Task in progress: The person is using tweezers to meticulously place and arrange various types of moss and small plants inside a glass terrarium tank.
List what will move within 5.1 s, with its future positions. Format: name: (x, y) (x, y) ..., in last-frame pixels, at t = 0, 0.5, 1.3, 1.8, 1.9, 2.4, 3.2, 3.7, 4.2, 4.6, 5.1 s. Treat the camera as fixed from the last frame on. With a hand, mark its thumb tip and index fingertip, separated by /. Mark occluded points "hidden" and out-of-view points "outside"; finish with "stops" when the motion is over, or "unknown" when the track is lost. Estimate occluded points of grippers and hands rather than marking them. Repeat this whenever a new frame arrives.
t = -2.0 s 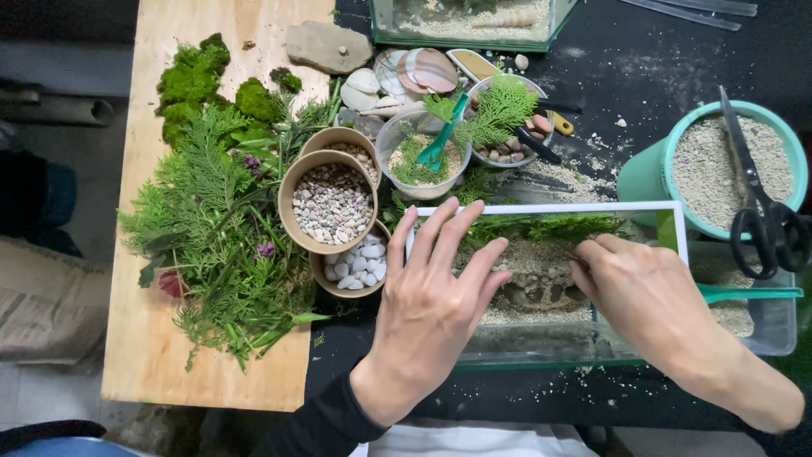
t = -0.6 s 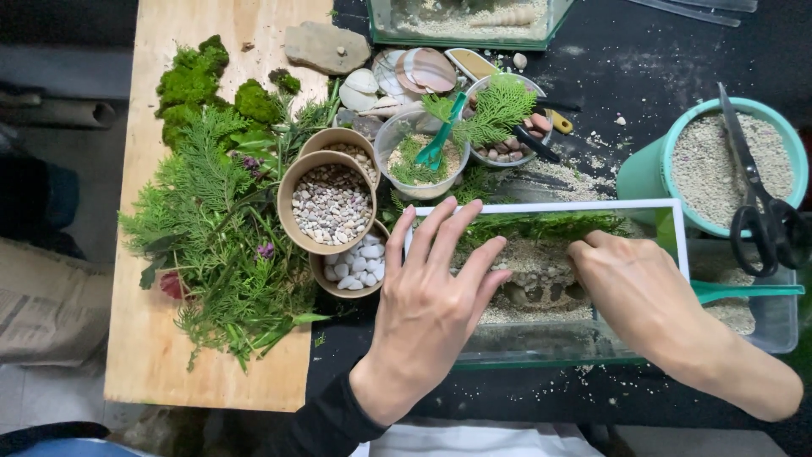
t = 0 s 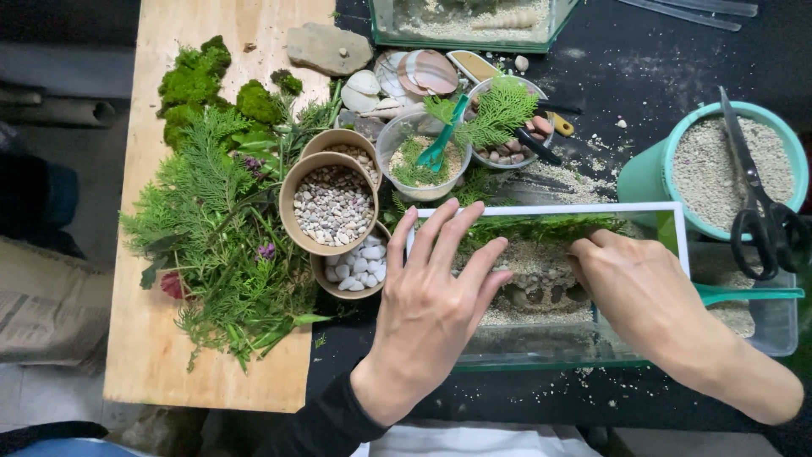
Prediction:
metal tweezers: hidden (602, 281) (593, 286) (595, 285) (596, 287) (592, 286) (590, 288) (588, 287) (588, 287) (587, 286) (571, 305)
small green plant sprig: hidden hidden hidden hidden hidden hidden hidden hidden (236, 256) (234, 259) (408, 253)
left hand: (509, 269)/(498, 244) (508, 266)/(497, 241) (246, 270)/(229, 255) (298, 271)/(283, 262) (294, 269)/(278, 266) (274, 271)/(267, 268) (214, 281)/(220, 270) (183, 286)/(208, 287) (228, 271)/(224, 274) (223, 260)/(220, 269) (389, 268)/(383, 262)
right hand: (590, 265)/(593, 277) (610, 296)/(611, 279) (588, 295)/(579, 270) (589, 293)/(579, 272) (592, 295)/(578, 272) (589, 297)/(577, 274) (586, 303)/(577, 275) (585, 304)/(577, 275) (586, 301)/(576, 274) (586, 304)/(578, 275) (568, 325)/(550, 287)

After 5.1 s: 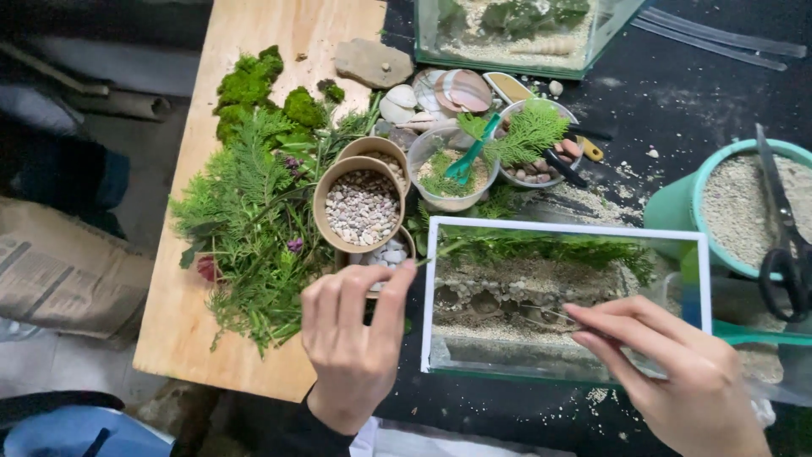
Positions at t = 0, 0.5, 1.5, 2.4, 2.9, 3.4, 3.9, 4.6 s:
metal tweezers: (584, 326) (574, 328) (608, 338) (641, 317) (631, 290) hidden hidden hidden
small green plant sprig: (429, 259) (528, 299) (581, 313) (625, 285) (627, 273) (633, 267) stops
left hand: (410, 271)/(404, 264) (491, 288)/(496, 286) (538, 321)/(518, 299) (516, 293)/(508, 281) stops
right hand: (580, 346)/(564, 307) (564, 337)/(558, 316) (600, 348)/(595, 322) (635, 329)/(650, 333) (651, 310)/(644, 326) (677, 328)/(644, 316) (666, 321)/(642, 307) (655, 312)/(645, 317)

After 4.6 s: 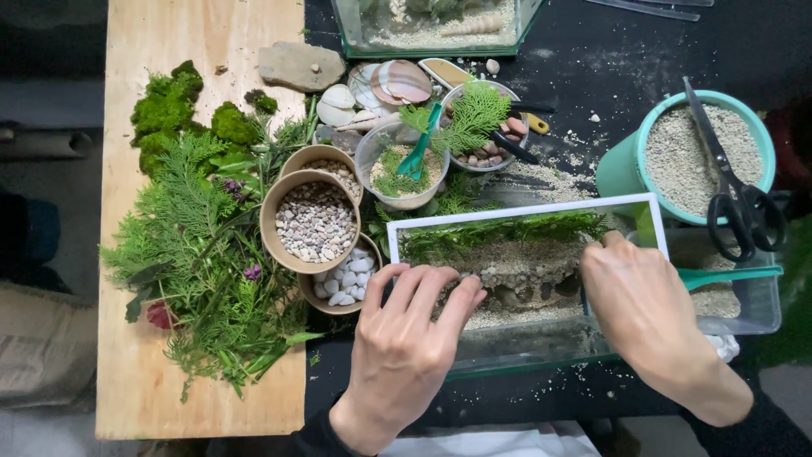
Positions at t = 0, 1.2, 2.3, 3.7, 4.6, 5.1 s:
metal tweezers: hidden (675, 273) (646, 295) (678, 300) (669, 303) (656, 302)
left hand: (483, 292)/(471, 281) (479, 283)/(451, 270) (333, 247)/(307, 238) (329, 308)/(315, 306) (397, 274)/(378, 266) (410, 282)/(386, 273)
right hand: (620, 273)/(612, 280) (680, 284)/(674, 252) (635, 285)/(647, 274) (685, 314)/(690, 293) (665, 310)/(680, 301) (648, 308)/(663, 296)

